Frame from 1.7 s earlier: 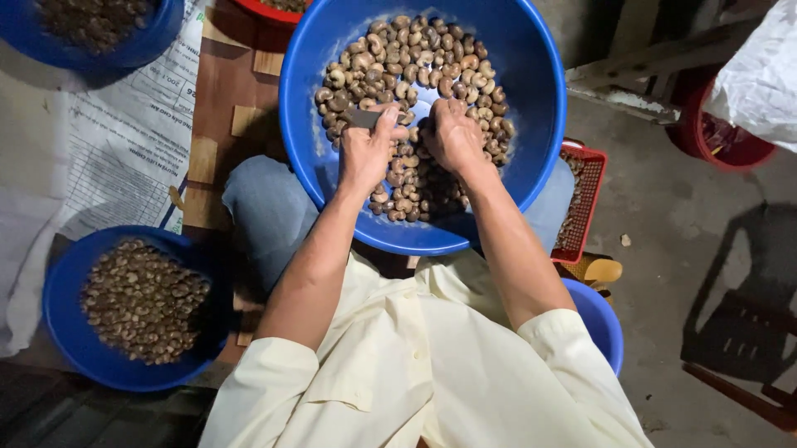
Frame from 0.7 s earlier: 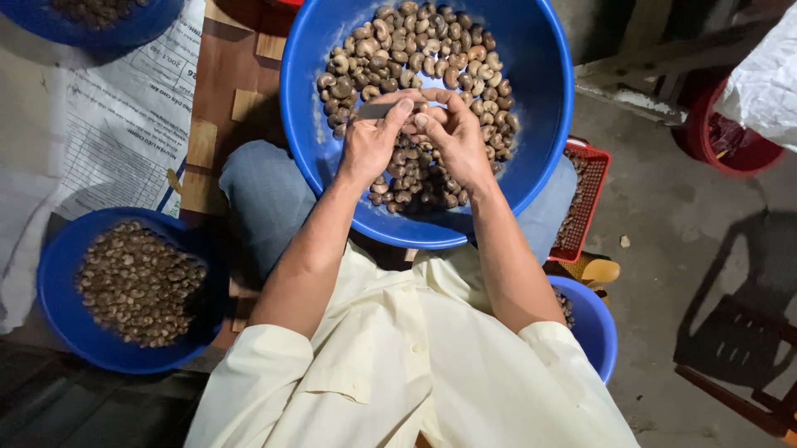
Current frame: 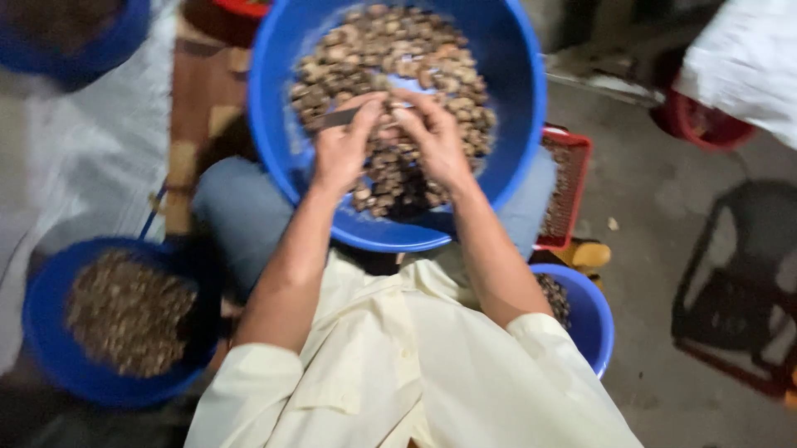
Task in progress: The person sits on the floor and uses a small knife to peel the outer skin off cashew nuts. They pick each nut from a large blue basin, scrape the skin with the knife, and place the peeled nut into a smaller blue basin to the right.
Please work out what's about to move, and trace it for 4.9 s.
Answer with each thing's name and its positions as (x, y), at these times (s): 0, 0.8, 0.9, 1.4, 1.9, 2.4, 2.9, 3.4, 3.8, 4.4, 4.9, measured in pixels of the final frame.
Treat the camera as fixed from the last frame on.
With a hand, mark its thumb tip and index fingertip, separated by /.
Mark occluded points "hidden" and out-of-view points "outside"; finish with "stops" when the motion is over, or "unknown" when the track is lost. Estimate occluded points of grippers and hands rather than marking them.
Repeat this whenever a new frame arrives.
small knife: (345, 117) (363, 119) (368, 121) (344, 117) (347, 106) (345, 103) (289, 86) (307, 87) (329, 93) (326, 97) (340, 100)
left hand: (377, 106)/(384, 97) (395, 113)/(397, 102) (396, 115)/(398, 103) (378, 101)/(381, 99) (372, 98)/(377, 92) (367, 96)/(373, 86) (301, 68)/(310, 47) (324, 72)/(331, 53) (349, 85)/(357, 74) (348, 83)/(355, 76) (364, 90)/(374, 83)
right hand: (400, 114)/(395, 93) (396, 127)/(400, 101) (396, 128)/(400, 102) (409, 129)/(423, 103) (552, 245)/(558, 249) (560, 226)/(569, 216) (369, 74)/(346, 26) (384, 109)/(372, 86) (399, 118)/(395, 99) (372, 112)/(378, 105) (400, 93)/(389, 79)

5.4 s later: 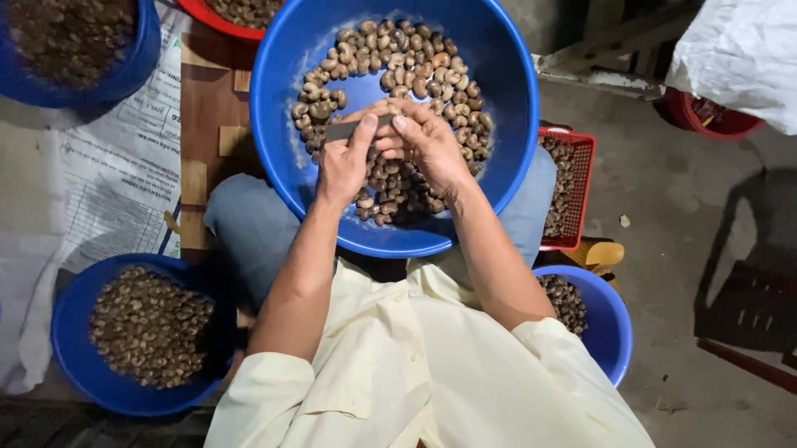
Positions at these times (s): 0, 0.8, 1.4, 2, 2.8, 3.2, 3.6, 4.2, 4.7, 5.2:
small knife: (350, 129) (341, 127) (353, 129) (351, 129) (350, 125) (345, 118) (338, 113) (341, 115) (349, 122) (349, 123)
cashew nut: (395, 117) (393, 118) (392, 122) (394, 116) (551, 158) hidden hidden hidden hidden hidden
right hand: (399, 119)/(392, 101) (393, 130)/(395, 105) (386, 132)/(391, 113) (405, 109)/(393, 123) (551, 171)/(548, 158) (562, 277)/(561, 276) (537, 169)/(544, 153) (391, 154)/(391, 131) (397, 122)/(395, 103) (399, 123)/(396, 100)

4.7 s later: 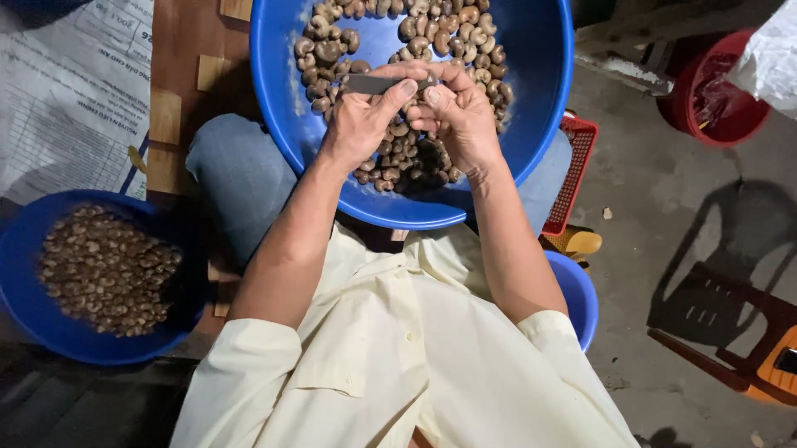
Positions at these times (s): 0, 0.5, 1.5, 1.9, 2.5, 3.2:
cashew nut: (428, 85) (432, 79) (433, 80) (428, 80) (449, 92) hidden
left hand: (411, 88)/(422, 74) (411, 88)/(420, 70) (426, 78)/(431, 82) (411, 80)/(422, 67) (403, 78)/(412, 73) (399, 85)/(407, 73)
right hand: (430, 93)/(428, 69) (432, 94)/(431, 66) (435, 87)/(420, 72) (437, 84)/(418, 75) (467, 102)/(458, 84) (547, 278)/(556, 274)

